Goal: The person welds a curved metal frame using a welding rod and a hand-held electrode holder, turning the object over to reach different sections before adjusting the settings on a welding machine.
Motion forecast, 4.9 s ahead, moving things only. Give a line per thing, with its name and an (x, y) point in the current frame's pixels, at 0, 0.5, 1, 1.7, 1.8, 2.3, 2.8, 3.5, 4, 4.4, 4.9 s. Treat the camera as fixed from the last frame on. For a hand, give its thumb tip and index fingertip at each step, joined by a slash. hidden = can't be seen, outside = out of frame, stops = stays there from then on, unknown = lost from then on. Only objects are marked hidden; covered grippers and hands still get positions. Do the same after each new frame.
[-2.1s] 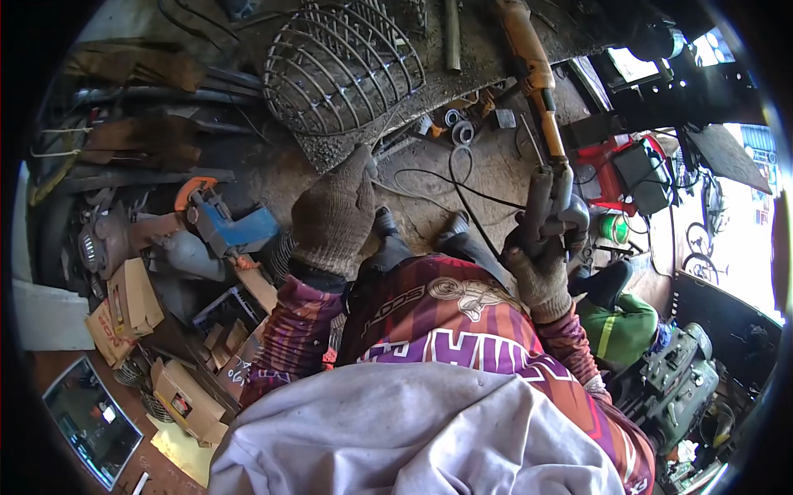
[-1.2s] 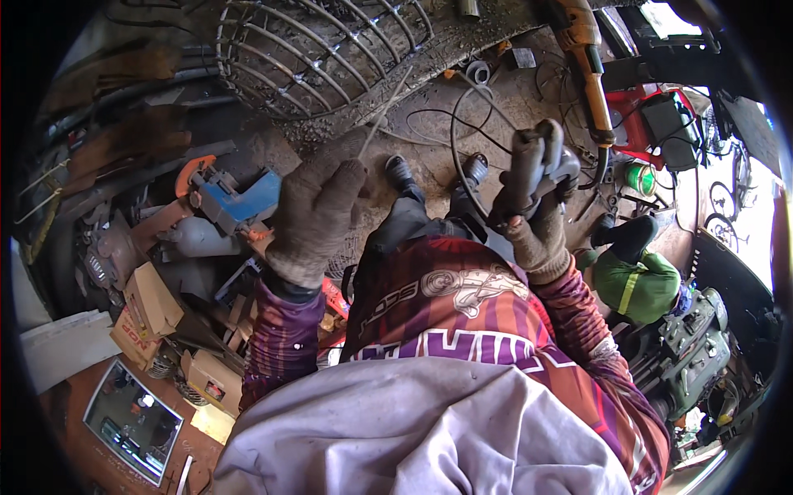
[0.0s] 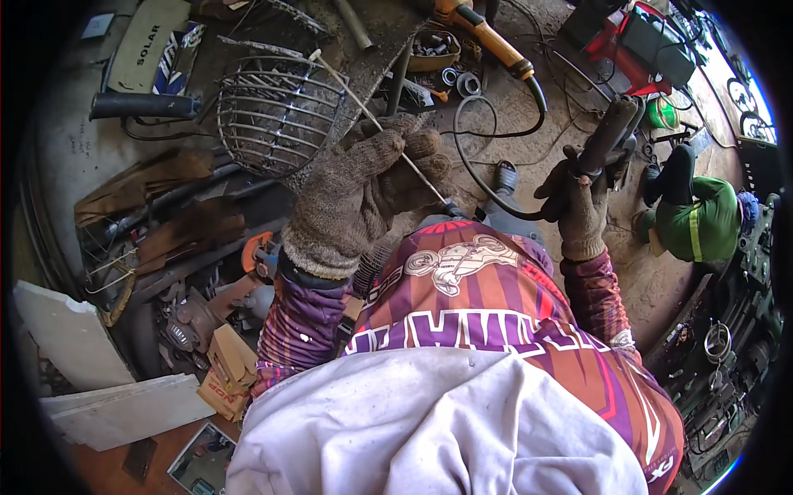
welding electrode holder: (607, 140) (608, 112) (509, 138) (488, 142) (485, 143) (460, 141) (440, 135) (434, 132) (428, 130) stops
thin loose welding rod: (378, 126) (370, 116) (331, 165) (333, 154) (334, 145) stops
left hand: (375, 142)/(404, 124) (384, 153)/(390, 152) (334, 199)/(324, 180) (335, 196)/(325, 170) (335, 189)/(324, 164) (335, 186)/(323, 161) (336, 186)/(325, 165) stops
right hand: (582, 171)/(567, 147) (587, 157)/(566, 127) (495, 198)/(499, 148) (476, 199)/(480, 156) (475, 198)/(480, 158) (456, 198)/(461, 153) (440, 194)/(441, 147) (437, 192)/(437, 150) (433, 187)/(432, 148) stops

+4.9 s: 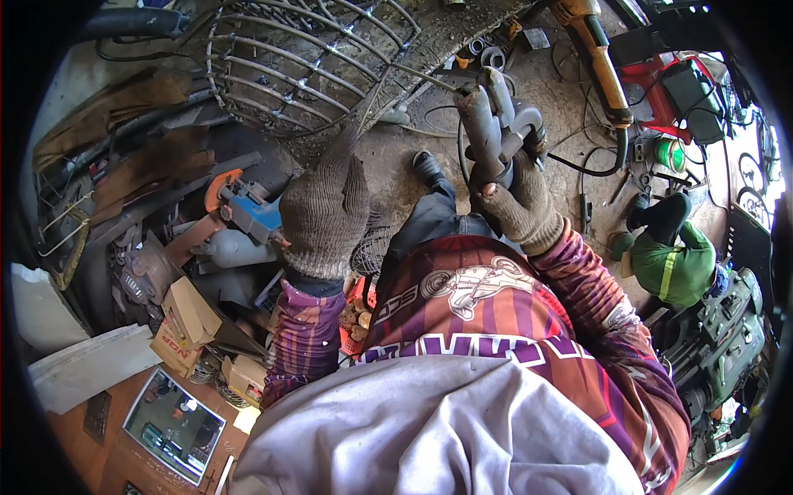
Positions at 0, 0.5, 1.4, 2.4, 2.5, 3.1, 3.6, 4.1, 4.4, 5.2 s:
welding electrode holder: (489, 121) (494, 115) (492, 118) (512, 131) (511, 131) (508, 134) (499, 131) (490, 128) (487, 128) (521, 125)
right hand: (483, 194)/(475, 147) (487, 189)/(478, 146) (485, 190)/(481, 146) (492, 199)/(501, 139) (492, 199)/(501, 141) (493, 203)/(497, 151) (487, 201)/(491, 147) (482, 198)/(482, 142) (477, 198)/(483, 140) (495, 196)/(498, 143)

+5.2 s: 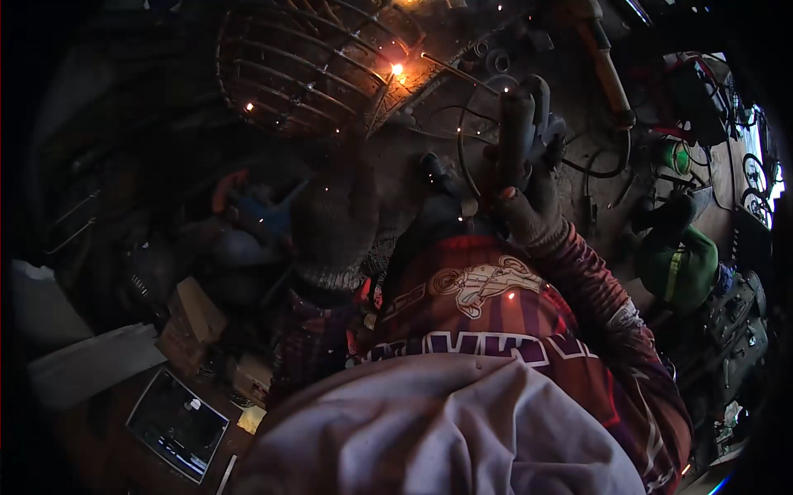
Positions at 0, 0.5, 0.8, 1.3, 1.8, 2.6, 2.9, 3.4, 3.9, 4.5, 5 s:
welding electrode holder: (522, 126) (505, 132) (501, 132) (498, 133) (500, 132) (490, 128) (489, 127) (490, 139) (498, 131) (488, 126) (507, 128)
left hand: (364, 164)/(359, 128) (362, 167)/(357, 132) (358, 167)/(350, 131) (360, 165)/(354, 132) (362, 162)/(356, 125) (365, 160)/(359, 131) (364, 161)/(357, 136) (352, 173)/(357, 159) (358, 165)/(355, 128) (358, 169)/(356, 144) (361, 160)/(357, 125)
right hand: (496, 196)/(500, 145) (488, 200)/(490, 154) (487, 202)/(486, 155) (484, 203)/(487, 153) (487, 201)/(485, 151) (485, 197)/(484, 144) (483, 196)/(483, 142) (476, 194)/(472, 152) (485, 199)/(485, 148) (479, 194)/(476, 145) (489, 197)/(483, 150)

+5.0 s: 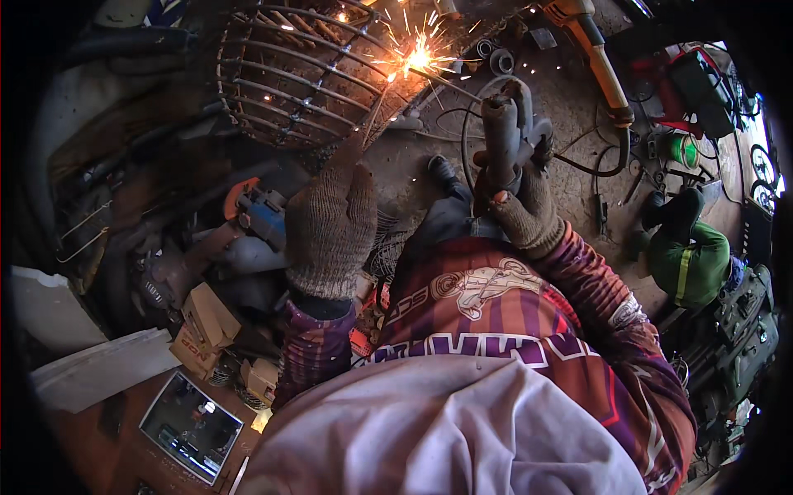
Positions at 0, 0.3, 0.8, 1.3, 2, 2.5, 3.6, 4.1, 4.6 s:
welding electrode holder: (507, 131) (492, 132) (482, 130) (485, 142) (514, 127) (505, 127) (493, 123) (498, 125) (566, 121)
thin loose welding rod: (374, 119) (376, 117) (375, 118) (378, 119) (381, 120) (380, 121) (386, 121) (390, 138) outside
left hand: (363, 169)/(359, 135) (362, 171)/(355, 138) (364, 173)/(357, 143) (350, 190)/(351, 173) (373, 173)/(364, 139) (372, 169)/(363, 133) (390, 181)/(377, 141) (377, 200)/(366, 166) outside
right hand: (491, 201)/(485, 154) (486, 202)/(485, 151) (481, 199)/(475, 152) (479, 196)/(470, 170) (499, 194)/(488, 153) (494, 197)/(485, 155) (494, 189)/(478, 157) (498, 191)/(482, 154) (542, 193)/(519, 144)

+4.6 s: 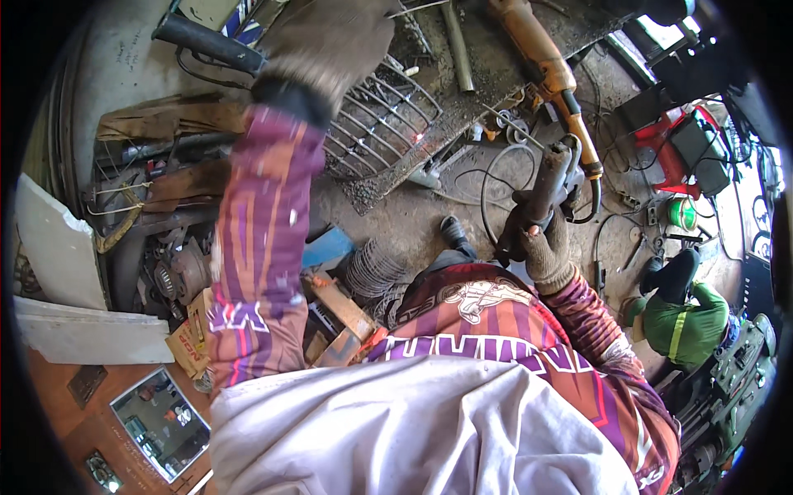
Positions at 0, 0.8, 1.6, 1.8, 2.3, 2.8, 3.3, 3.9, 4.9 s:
curved metal wire frame: (372, 124) (372, 124) (371, 119) (375, 126) (349, 128) (358, 140) (375, 140) stops
welding electrode holder: (554, 177) (579, 205) (579, 187) (575, 182) (566, 223) (530, 216) (501, 222) (493, 218) (504, 226)
left hand: (396, 16)/(395, 4) (446, 8)/(429, 4) (390, 66)/(385, 41) (407, 72)/(395, 55) (369, 76)/(357, 81) (340, 116)/(304, 116) (366, 122)/(323, 115) (363, 119)/(326, 112) (376, 113)/(336, 118)
right hand: (531, 229)/(519, 197) (542, 244)/(540, 210) (545, 232)/(551, 195) (521, 224)/(542, 195) (516, 244)/(537, 222) (490, 255)/(506, 214) (468, 257)/(488, 218) stops

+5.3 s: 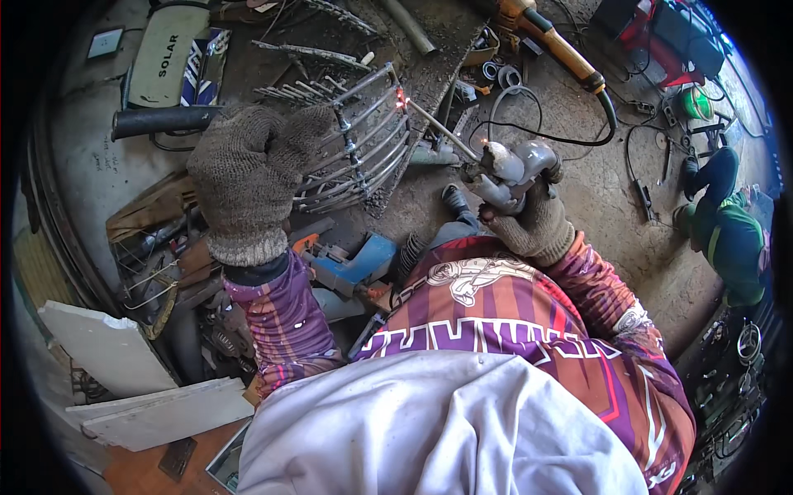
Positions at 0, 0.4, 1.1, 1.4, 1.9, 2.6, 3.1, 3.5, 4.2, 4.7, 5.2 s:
curved metal wire frame: (348, 141) (345, 122) (315, 100) stops
welding electrode holder: (508, 173) (541, 163) (590, 118) (572, 184) (535, 216) (550, 186) (570, 204) (573, 188) (580, 211) (576, 206) (566, 214)
left hand: (322, 115)/(281, 132) (352, 52)/(319, 64) (197, 126)/(194, 115) (164, 135)/(167, 131) (148, 93)/(150, 89) (155, 87)/(156, 83) (151, 90)/(153, 85) (153, 86)/(156, 82) (152, 88)/(155, 84) (152, 88)/(155, 85) (159, 153)/(156, 144)
right hand: (489, 216)/(491, 166) (513, 203)/(524, 166) (544, 151)/(554, 130) (518, 177)/(538, 176) (494, 205)/(517, 209) (511, 186)/(519, 190) (507, 172)/(517, 175) (496, 148)/(509, 151) (503, 157)/(516, 157) (501, 145)/(514, 144) (514, 202)/(528, 206)

